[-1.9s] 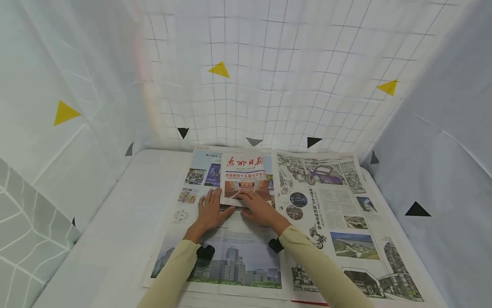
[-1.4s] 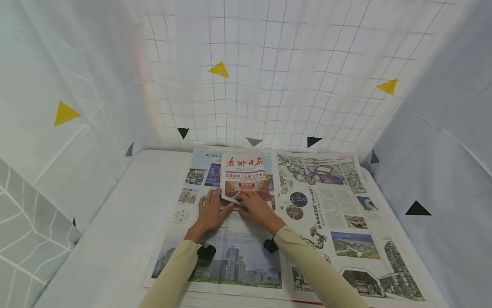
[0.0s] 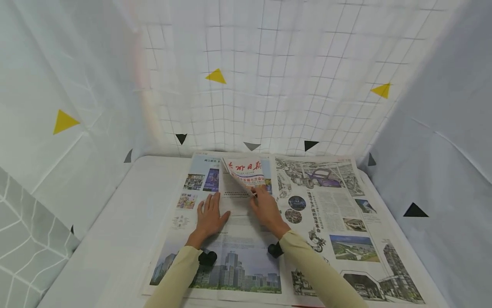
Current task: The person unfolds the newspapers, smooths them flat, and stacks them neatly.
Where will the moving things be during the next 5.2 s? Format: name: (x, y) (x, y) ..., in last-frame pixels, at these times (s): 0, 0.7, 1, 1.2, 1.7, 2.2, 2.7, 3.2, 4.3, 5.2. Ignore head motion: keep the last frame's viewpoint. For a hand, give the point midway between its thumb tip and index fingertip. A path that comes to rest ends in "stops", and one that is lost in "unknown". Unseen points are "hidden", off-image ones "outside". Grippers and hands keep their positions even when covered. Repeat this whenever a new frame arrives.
newspaper with red masthead: (244, 181) (255, 181) (262, 182) (266, 183) (266, 186) (266, 187) (265, 187) (264, 186) (265, 181) (269, 177)
right hand: (256, 194) (287, 188) (306, 187) (311, 190) (319, 196) (317, 197) (316, 198) (315, 195) (319, 196) (324, 192)

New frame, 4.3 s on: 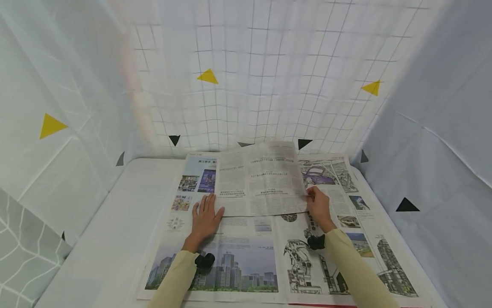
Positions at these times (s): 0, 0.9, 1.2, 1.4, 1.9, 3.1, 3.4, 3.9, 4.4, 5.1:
newspaper with red masthead: (260, 181) (264, 176) (267, 177) (269, 177) (272, 179) (264, 191) (264, 192) (261, 196) (265, 219) (264, 220)
right hand: (313, 194) (318, 190) (321, 188) (322, 188) (324, 187) (319, 190) (318, 191) (316, 199) (314, 205) (316, 207)

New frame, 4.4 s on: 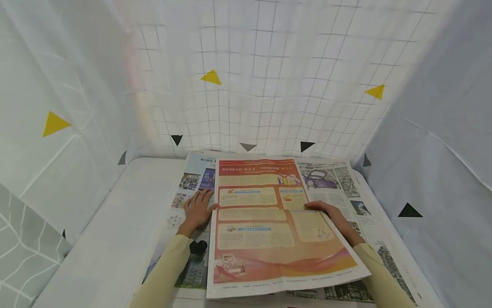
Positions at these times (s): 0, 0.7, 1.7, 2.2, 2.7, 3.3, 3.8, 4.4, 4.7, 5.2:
left hand: (221, 197) (219, 198) (219, 198) (219, 197) (221, 198) (225, 199) (235, 201) stops
right hand: (315, 208) (318, 211) (309, 214) (300, 211) (284, 214) (270, 213) (265, 210) (262, 207) (263, 202) (273, 198)

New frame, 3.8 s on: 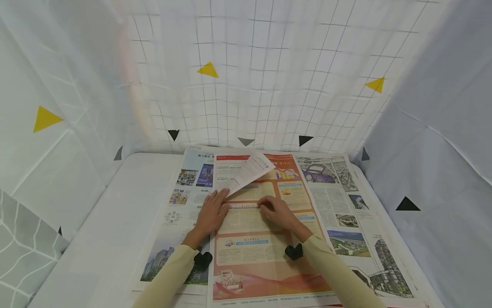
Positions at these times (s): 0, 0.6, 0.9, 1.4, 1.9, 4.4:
newspaper with red masthead: (258, 217) (257, 218) (258, 218) (261, 217) (261, 218) (269, 222)
left hand: (234, 197) (237, 197) (238, 198) (235, 198) (229, 196) (199, 194)
right hand: (263, 206) (261, 202) (262, 197) (271, 193) (279, 194) (358, 204)

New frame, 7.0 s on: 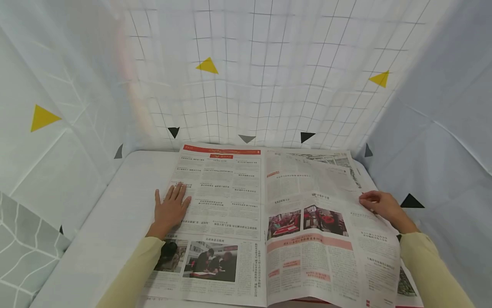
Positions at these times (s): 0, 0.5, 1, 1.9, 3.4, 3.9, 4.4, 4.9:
right hand: (365, 199) (369, 200) (367, 199) (369, 185) (370, 219) (374, 217) (373, 220) (352, 212)

